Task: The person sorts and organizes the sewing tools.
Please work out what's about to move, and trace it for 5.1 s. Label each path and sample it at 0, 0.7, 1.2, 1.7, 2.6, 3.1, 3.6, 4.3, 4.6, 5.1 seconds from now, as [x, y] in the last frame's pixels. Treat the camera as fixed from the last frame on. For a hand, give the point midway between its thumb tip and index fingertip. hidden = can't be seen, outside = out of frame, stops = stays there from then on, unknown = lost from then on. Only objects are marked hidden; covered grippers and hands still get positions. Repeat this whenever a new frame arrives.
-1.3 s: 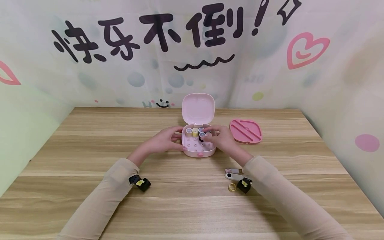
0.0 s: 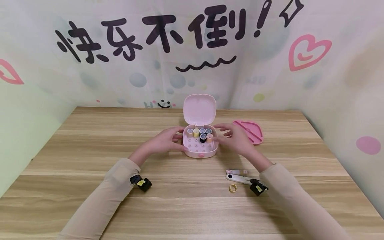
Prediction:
right hand: [213, 133] [226, 130] [232, 128] [243, 126] [249, 130] [249, 131] [249, 133] [249, 130] stops

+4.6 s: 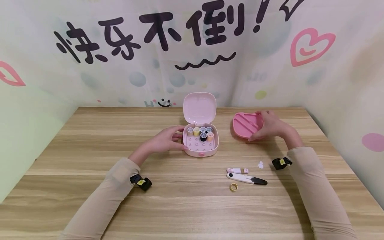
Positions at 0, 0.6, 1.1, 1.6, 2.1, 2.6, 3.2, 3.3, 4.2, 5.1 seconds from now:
pink divided tray: [248, 126] [246, 125] [239, 126] [232, 129] [225, 131] [220, 132] [212, 134] [211, 134] [200, 135] [200, 137]
right hand: [252, 126] [250, 125] [243, 128] [235, 131] [229, 132] [224, 133] [217, 134] [215, 134] [205, 135] [205, 135]

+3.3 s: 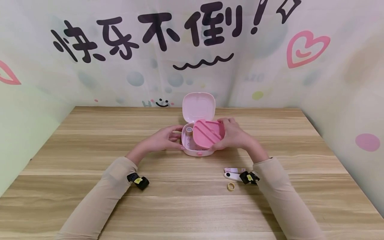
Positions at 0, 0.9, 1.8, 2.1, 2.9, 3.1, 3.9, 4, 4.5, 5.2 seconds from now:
pink divided tray: [209, 134] [198, 135] stops
right hand: [213, 134] [203, 135] [203, 135] [203, 135] [209, 134] [211, 134] [215, 136] [216, 139] [225, 150] [235, 163]

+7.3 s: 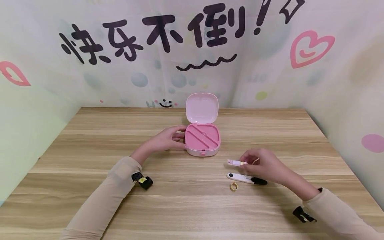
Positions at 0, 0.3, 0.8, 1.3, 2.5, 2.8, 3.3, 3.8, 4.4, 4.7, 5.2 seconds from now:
small needle tube: [238, 163] [236, 161] [233, 152] [225, 144] [209, 136] [204, 135] [198, 136] [196, 137] stops
right hand: [239, 166] [239, 162] [235, 155] [227, 147] [214, 140] [207, 138] [200, 138] [197, 138] [195, 139] [196, 139] [201, 138]

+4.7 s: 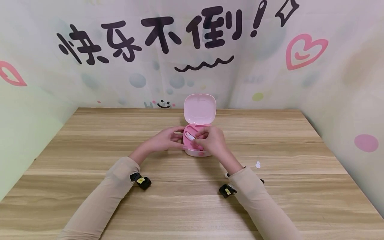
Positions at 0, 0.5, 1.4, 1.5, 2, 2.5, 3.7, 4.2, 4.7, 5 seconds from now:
gold thimble ring: [232, 186] [232, 186] [232, 186] [232, 186] [232, 186] [232, 186] [232, 186] [231, 185] [229, 178] [227, 171]
right hand: [194, 139] [200, 139] [208, 148] [211, 150] [217, 159] [226, 168] [230, 187] [228, 188] [228, 180] [226, 174]

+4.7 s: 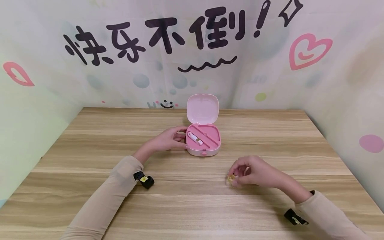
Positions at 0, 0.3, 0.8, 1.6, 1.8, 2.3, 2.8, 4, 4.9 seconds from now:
gold thimble ring: [232, 178] [230, 171] [226, 159] [219, 149] [217, 146] [212, 142] [204, 136] [198, 138] [193, 143]
right hand: [230, 180] [229, 174] [225, 163] [219, 152] [216, 149] [211, 144] [204, 139] [196, 139] [193, 142]

